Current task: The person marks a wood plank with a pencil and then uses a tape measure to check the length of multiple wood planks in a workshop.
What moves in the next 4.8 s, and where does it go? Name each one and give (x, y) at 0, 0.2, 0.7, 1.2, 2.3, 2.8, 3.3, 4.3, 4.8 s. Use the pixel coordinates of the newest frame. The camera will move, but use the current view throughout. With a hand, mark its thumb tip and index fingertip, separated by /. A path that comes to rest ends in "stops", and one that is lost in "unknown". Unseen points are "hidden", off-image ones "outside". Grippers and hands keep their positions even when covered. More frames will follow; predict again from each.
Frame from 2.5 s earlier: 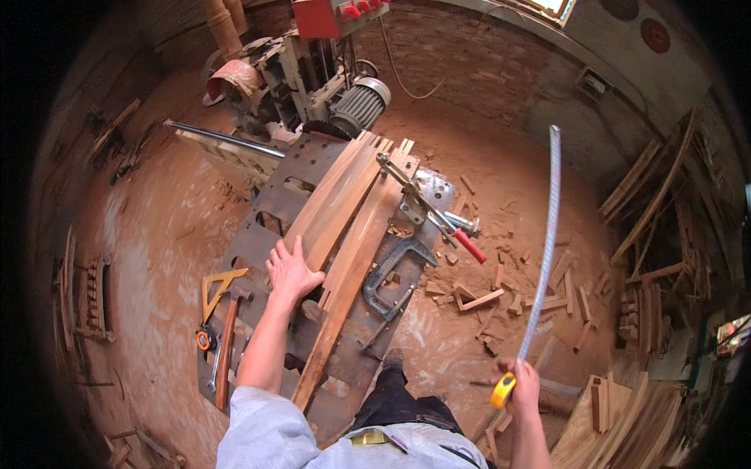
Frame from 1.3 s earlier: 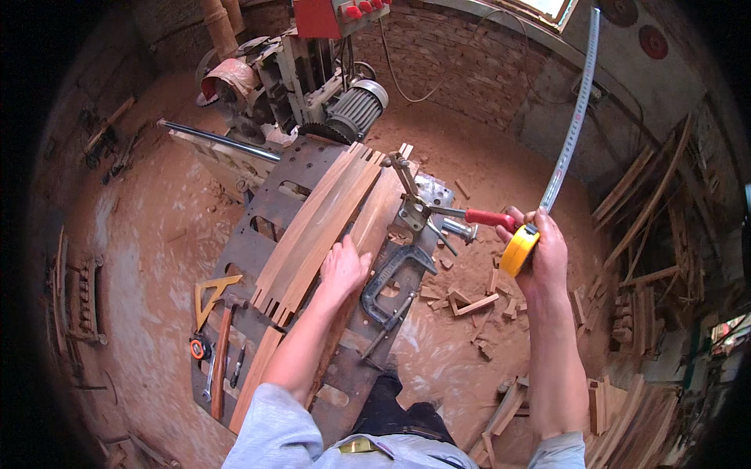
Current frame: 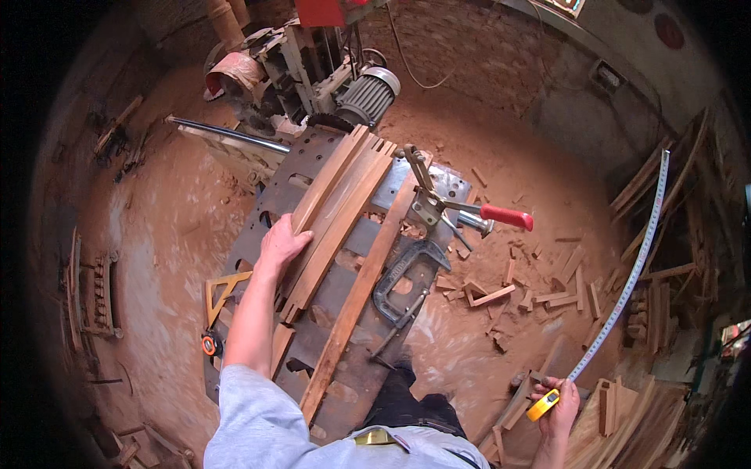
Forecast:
yellow tape measure: (543, 405) (539, 411) (542, 409) (533, 409) (523, 412) (520, 411) (512, 408) (339, 266) (301, 298)
bundle of curved notched wood planks: (334, 217) (325, 219) (320, 216) (325, 220) (327, 229) (342, 222) (349, 224) (341, 225) (318, 207)
left hand: (309, 231)/(293, 223) (303, 214)/(302, 225) (299, 205)/(304, 219) (312, 222)/(314, 228) (319, 233)/(325, 237) (336, 237)/(334, 230) (347, 248)/(340, 229) (331, 240)/(336, 232) (292, 253)/(315, 258)
right hand: (570, 378)/(558, 385) (565, 385)/(554, 392) (568, 384)/(556, 391) (558, 386)/(548, 392) (546, 388)/(536, 394) (543, 390)/(534, 396) (535, 384)/(524, 391) (347, 230)/(338, 238) (303, 257)/(304, 267)

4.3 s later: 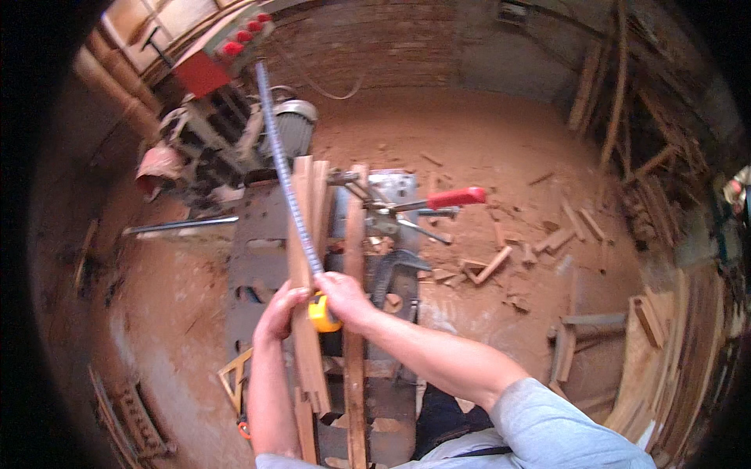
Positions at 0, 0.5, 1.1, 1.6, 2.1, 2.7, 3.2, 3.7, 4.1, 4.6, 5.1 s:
yellow tape measure: (323, 313) (299, 360) (489, 407) (624, 397) (649, 373) (615, 458) (591, 452) outside outside outside outside
bundle of curved notched wood planks: (305, 276) (263, 270) (384, 205) (632, 279) (658, 319) (662, 299) (662, 292) (667, 300) (676, 299) stops
left hand: (304, 292)/(308, 281) (273, 321)/(296, 315) (447, 296)/(458, 295) (593, 283)/(588, 282) (655, 303)/(653, 312) (671, 299)/(665, 303) (671, 293)/(660, 293) (686, 289)/(684, 280) (660, 397)/(666, 388) (623, 440)/(630, 427) (637, 448)/(646, 436)
right hand: (314, 277)/(311, 287) (283, 322)/(288, 330) (473, 391)/(460, 371) (645, 370)/(638, 367) (662, 359)/(659, 356) (621, 461)/(620, 455) (595, 455)/(592, 450) outside/(570, 467) outside outside outside

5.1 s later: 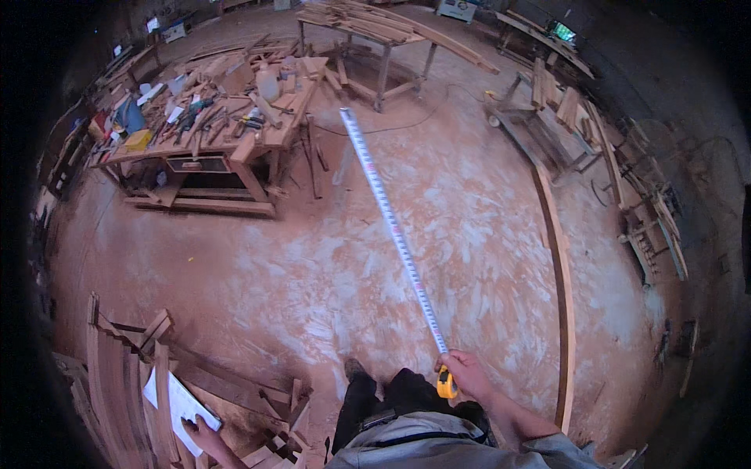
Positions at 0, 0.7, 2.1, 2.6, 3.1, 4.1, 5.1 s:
yellow tape measure: (446, 382) (455, 285) (415, 318) (419, 329) (428, 310) (515, 172) (571, 169)
left hand: (194, 414)/(181, 415) (259, 455)/outside (263, 467)/outside (261, 468)/outside (322, 300)/(311, 296) (395, 132)/(388, 132) (531, 123)/(529, 125)
right hand: (445, 358)/(440, 365) (443, 261)/(444, 271) (394, 296)/(400, 307) (402, 305)/(404, 313) (418, 284)/(415, 292) (526, 167)/(520, 168) (582, 175)/(577, 173)

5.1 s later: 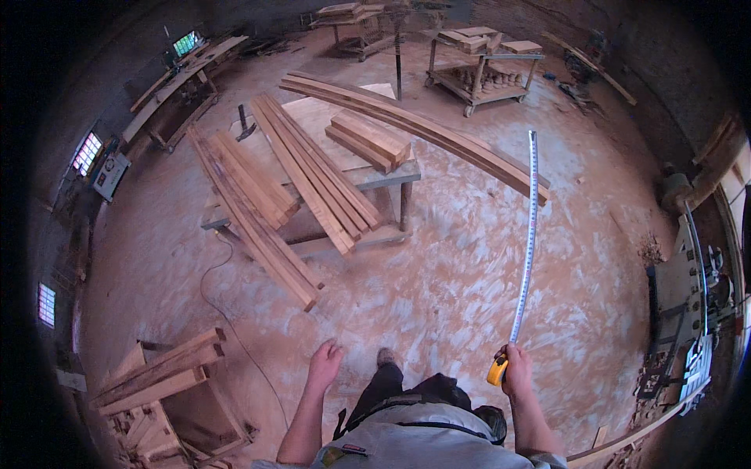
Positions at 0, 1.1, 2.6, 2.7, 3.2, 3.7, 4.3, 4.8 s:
yellow tape measure: (498, 371) (509, 214) (492, 184) (493, 184) (493, 188) stops
short wood plank: (356, 149) (356, 149) (354, 133) (354, 134) (362, 108) (362, 108) (362, 108) (354, 138)
short wood plank: (365, 141) (365, 141) (365, 141) (365, 141) (360, 140) (345, 146) (341, 162) (344, 151)
left hand: (340, 352)/(335, 343) (372, 178)/(372, 184) (375, 179)/(366, 183) (376, 181)/(365, 185) (396, 167)/(373, 163) (371, 177)/(364, 173) (370, 196)/(358, 195) (381, 183)/(356, 175)
right hand: (510, 344)/(501, 350) (508, 197)/(506, 206) (485, 172)/(486, 180) (486, 171)/(487, 179) (485, 174)/(486, 183) stops

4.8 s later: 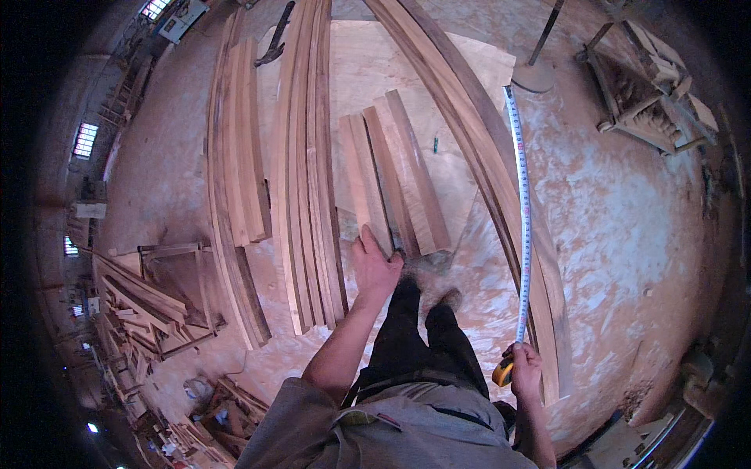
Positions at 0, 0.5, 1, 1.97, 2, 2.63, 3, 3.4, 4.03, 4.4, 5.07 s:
yellow tape measure: (503, 372) (504, 370) (504, 371) (504, 371) (504, 371) (503, 378) (505, 375) (505, 376) (440, 303) (456, 295) (488, 290)
short wood plank: (372, 185) (362, 174) (362, 174) (362, 174) (362, 174) hidden hidden hidden hidden hidden hidden
short brown wood plank: (392, 182) (390, 176) (382, 197) (357, 174) stops
short dark wood plank: (419, 168) (419, 168) (419, 168) (419, 168) (419, 168) (410, 169) (400, 169) (389, 175) (432, 203) (435, 209) (452, 205)
left hand: (393, 253)/(362, 226) (408, 248)/(394, 232) (373, 261)/(389, 253) (407, 249)/(382, 217) (422, 255)/(399, 220) (426, 240)/(390, 203) (404, 241)/(379, 205) (374, 250)/(379, 213) (429, 285)/(402, 246) (410, 265)/(404, 245) (405, 232)/(388, 218)
right hand: (516, 345)/(508, 354) (518, 343)/(508, 353) (517, 345)/(508, 355) (517, 346)/(508, 355) (517, 346)/(507, 355) (518, 353)/(508, 362) (520, 350)/(510, 359) (520, 351)/(511, 360) (443, 272)/(433, 273) (448, 260)/(440, 266) (491, 258)/(479, 267)

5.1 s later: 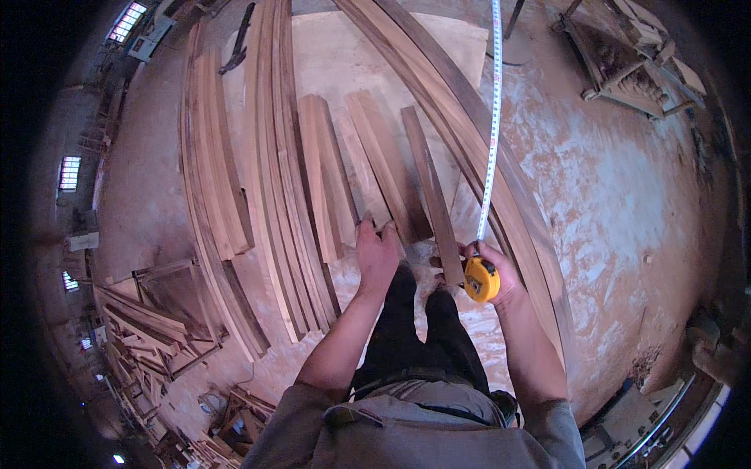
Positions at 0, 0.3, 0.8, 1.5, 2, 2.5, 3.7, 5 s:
yellow tape measure: (481, 279) (491, 282) (496, 282) (493, 282) stops
short pale wood plank: (372, 176) (364, 171) (360, 165) (373, 165) stops
short light wood plank: (381, 168) (379, 166) (372, 156) (370, 159) (370, 159) (369, 148) (371, 167) (326, 160)
left hand: (388, 227)/(369, 214) (414, 249)/(395, 212) (384, 236)/(376, 208) (401, 241)/(408, 226) (418, 241)/(401, 218) (395, 229)/(384, 199) (370, 234)/(381, 217) (345, 225)/(314, 208)
right hand: (481, 244)/(469, 255) (496, 249)/(484, 260) (502, 247)/(490, 259) (497, 247)/(487, 256) (494, 248)/(483, 259) stops

